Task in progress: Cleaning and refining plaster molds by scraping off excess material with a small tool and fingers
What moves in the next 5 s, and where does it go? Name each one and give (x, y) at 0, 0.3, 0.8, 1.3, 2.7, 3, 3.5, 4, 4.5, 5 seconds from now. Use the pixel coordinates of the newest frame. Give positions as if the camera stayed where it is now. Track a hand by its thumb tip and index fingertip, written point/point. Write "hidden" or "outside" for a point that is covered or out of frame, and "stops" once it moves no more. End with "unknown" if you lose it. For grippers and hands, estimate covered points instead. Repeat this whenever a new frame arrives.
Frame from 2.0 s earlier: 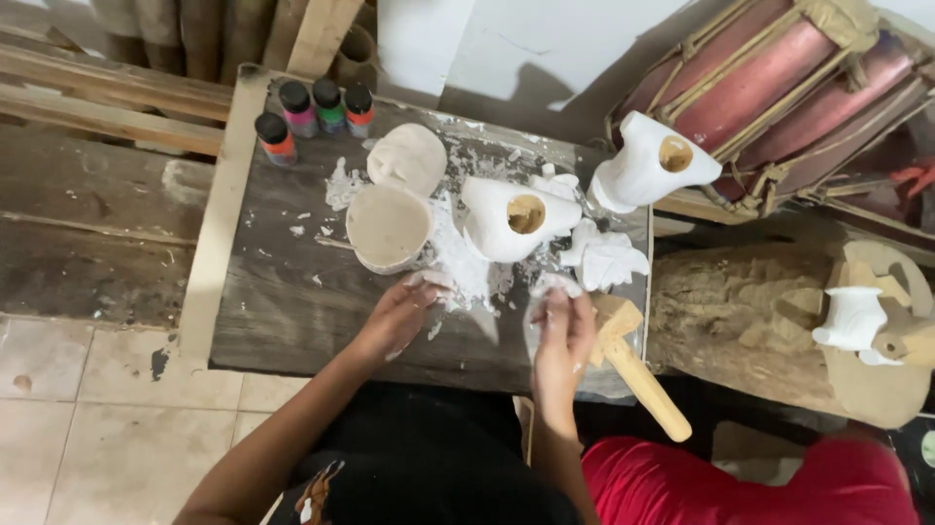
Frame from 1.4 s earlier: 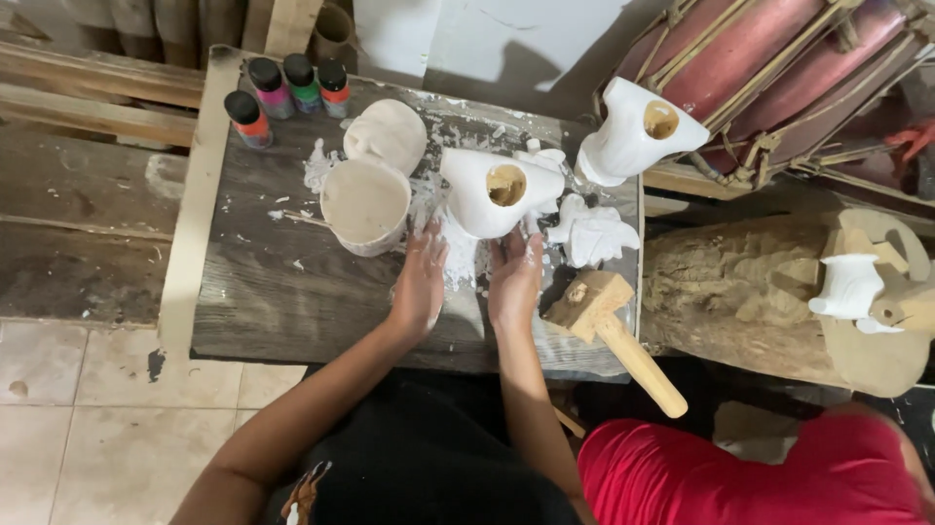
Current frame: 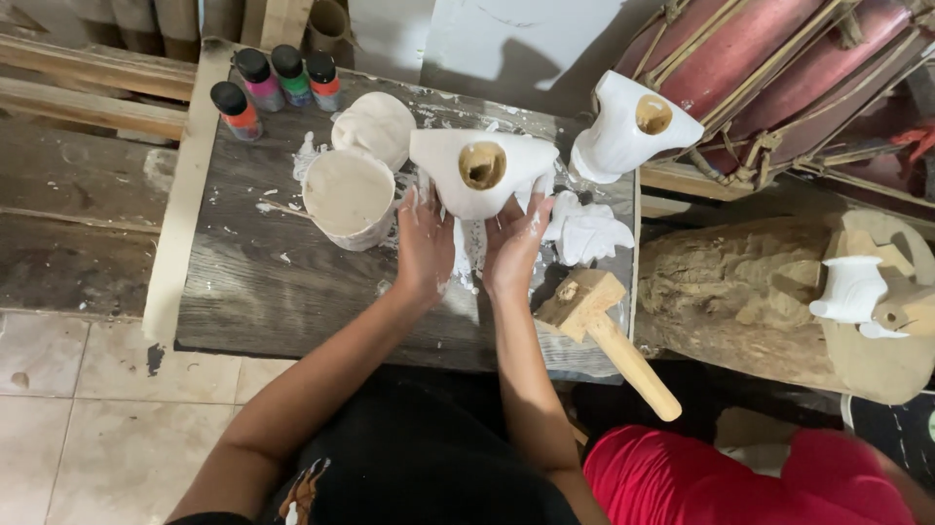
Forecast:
white torso figure with neck hole: (481, 171) (492, 147) (493, 114) (485, 107) (490, 98) stops
left hand: (413, 186)/(423, 165) (411, 166)/(428, 151) (411, 135)/(424, 128) (408, 119)/(422, 118) (432, 125)/(440, 132) (435, 152)/(432, 141) (427, 237)/(418, 195) (432, 253)/(430, 202) (432, 251)/(431, 206) (435, 251)/(441, 214)
right hand: (554, 200)/(538, 176) (561, 172)/(544, 154) (557, 145)/(545, 137) (544, 134)/(530, 129) (509, 159)/(517, 155) (495, 192)/(509, 180) (452, 245)/(470, 224) (468, 248)/(477, 241) (467, 247)/(478, 251) (475, 244)/(474, 256)

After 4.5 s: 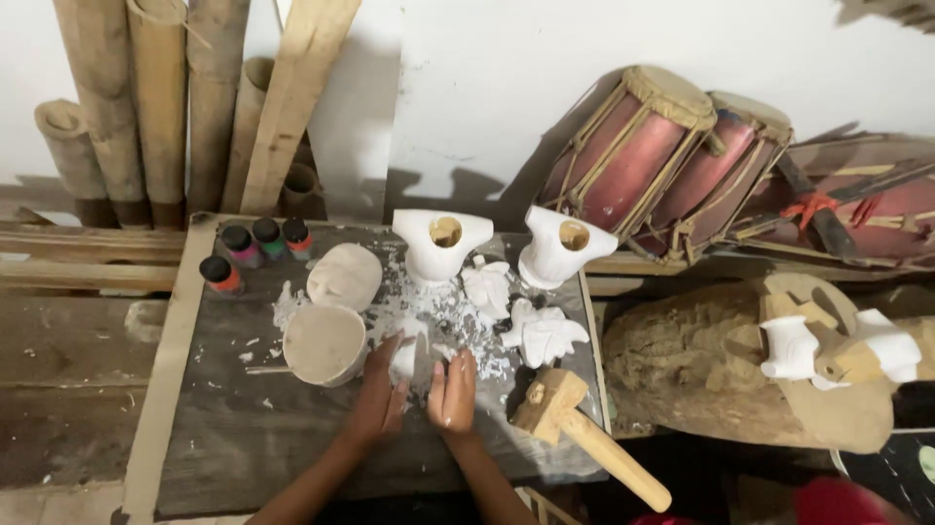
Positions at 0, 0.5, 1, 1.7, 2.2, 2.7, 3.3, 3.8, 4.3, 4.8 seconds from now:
left hand: (403, 379)/(399, 337) (407, 379)/(409, 343) (408, 374)/(407, 341) (409, 377)/(379, 334) (414, 384)/(385, 338) (414, 388)/(396, 339) (409, 389)/(391, 345) (408, 400)/(398, 353) stops
right hand: (438, 367)/(447, 371) (443, 365)/(445, 375) (444, 360)/(444, 364) (438, 336)/(435, 326) (326, 291)/(327, 249) (298, 304)/(325, 209) (312, 310)/(329, 217) (310, 319)/(318, 215) (357, 312)/(380, 264) (464, 344)/(467, 340)

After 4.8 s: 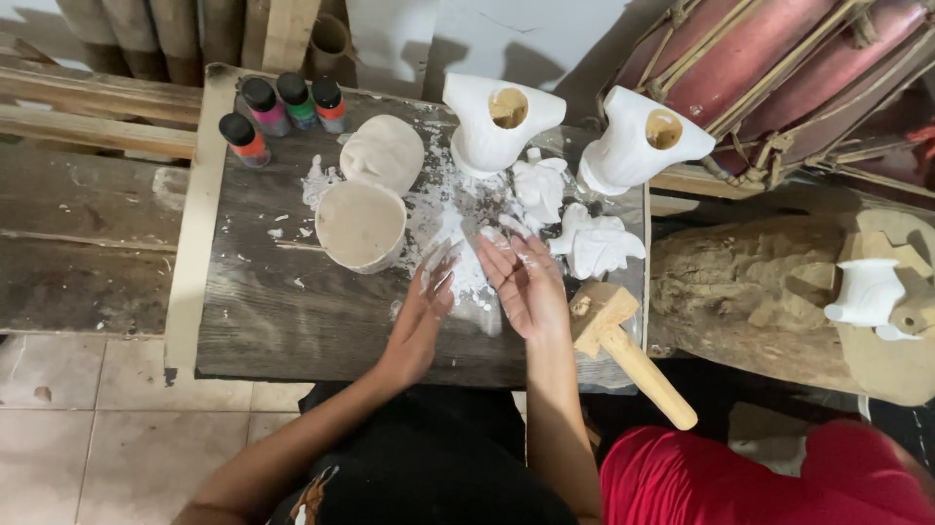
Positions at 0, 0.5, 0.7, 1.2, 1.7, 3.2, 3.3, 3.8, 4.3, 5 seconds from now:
white carved puppet head: (381, 153) (381, 153) (381, 153) (381, 153) (384, 159) (381, 138) (380, 131) (421, 136) (483, 218) (498, 237)
left hand: (448, 296)/(444, 248) (264, 177)/(290, 147) (281, 106)/(273, 158) (316, 93)/(326, 156) (326, 106)/(331, 169) (318, 76)/(342, 136) (297, 80)/(337, 111) (287, 131)/(369, 143) (424, 254)/(447, 278) (469, 282)/(476, 285)
right hand: (513, 245)/(517, 240) (457, 237)/(443, 234) (439, 227)/(426, 209) (422, 220)/(414, 199) (415, 217)/(410, 190) (425, 181)/(420, 180) (429, 178)/(417, 171) (496, 199)/(473, 167) (557, 267)/(520, 243) (571, 265)/(541, 257)

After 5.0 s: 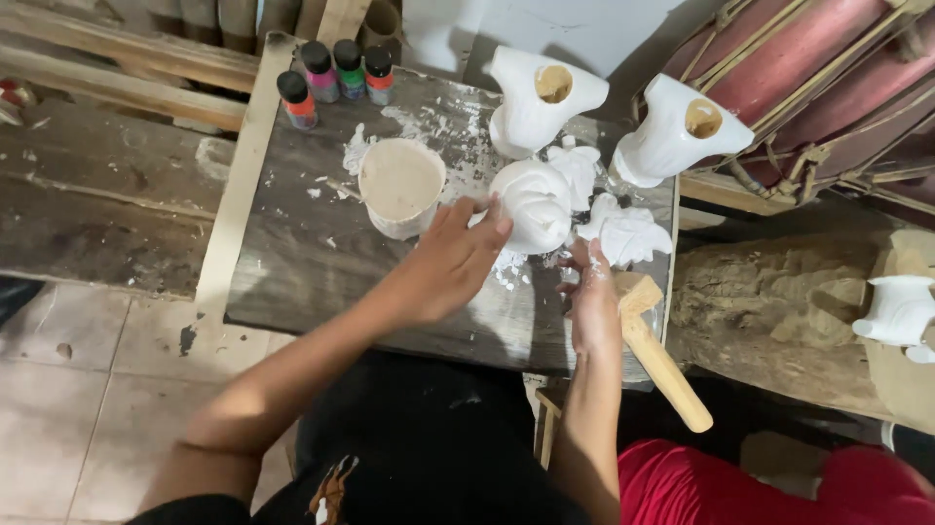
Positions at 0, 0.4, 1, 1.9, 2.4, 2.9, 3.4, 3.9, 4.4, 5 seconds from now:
white carved puppet head: (530, 206) (525, 201) (499, 197) stops
left hand: (506, 228)/(506, 245) (482, 219)/(490, 199) (458, 225)/(473, 202) (464, 278)/(466, 235) (502, 259)/(488, 254) (492, 258)/(481, 254) (459, 243)/(466, 236) (467, 253)/(459, 247) stops
right hand: (599, 242)/(567, 237) (573, 228)/(556, 231) (546, 253)/(541, 241) (597, 246)/(570, 228) (566, 240)/(563, 227) (541, 217)/(564, 198) (415, 178)/(421, 169) (415, 187)/(426, 186) (394, 168)/(394, 175) (457, 150)/(451, 161)

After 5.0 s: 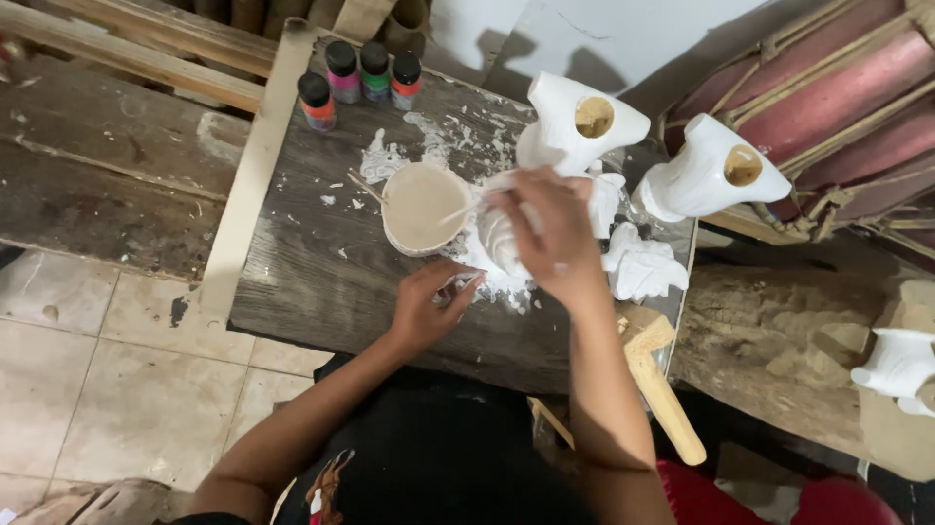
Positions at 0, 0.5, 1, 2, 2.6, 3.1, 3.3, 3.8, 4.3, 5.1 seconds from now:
thin white-coated brush tool: (470, 207) (589, 239) (591, 241) (571, 239) (581, 246) (581, 237) (577, 231) (571, 239) (583, 261) (555, 285)
left hand: (481, 282)/(479, 274) (477, 282)/(478, 276) (473, 280)/(478, 273) (483, 292)/(501, 267) stops
right hand: (495, 192)/(487, 200) (658, 249)/(650, 244) (648, 250)/(638, 251) (610, 252)/(599, 255) (629, 260)/(623, 266) (627, 250)/(616, 255) (612, 241)/(605, 248) (605, 245)/(595, 250) (624, 278)/(621, 289) (603, 311)/(592, 317)

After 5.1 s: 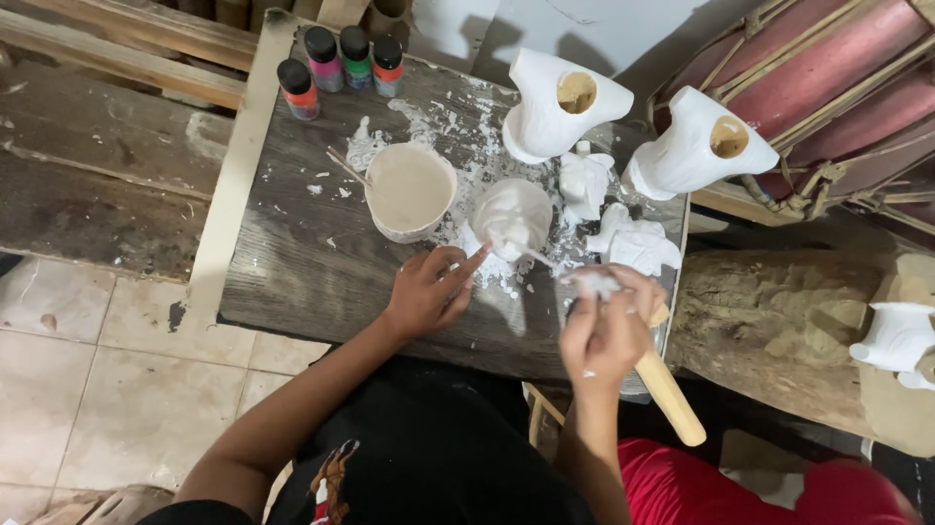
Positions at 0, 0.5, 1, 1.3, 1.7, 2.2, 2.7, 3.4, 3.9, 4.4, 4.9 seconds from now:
thin white-coated brush tool: (545, 261) (515, 225) (482, 183) (575, 229) (567, 262) (549, 267) (540, 273) (529, 270) (564, 285) (572, 280) (572, 281)
left hand: (467, 279)/(489, 249) (464, 280)/(476, 264) stops
right hand: (594, 285)/(583, 291) (434, 192)/(431, 190) (553, 169)/(537, 166) (636, 227)/(626, 226) (631, 278)/(618, 281) (584, 289)/(577, 291) (568, 295)/(560, 291) (557, 300)/(554, 301) (605, 321)/(601, 326) (626, 310)/(617, 312) (621, 311)/(611, 308)

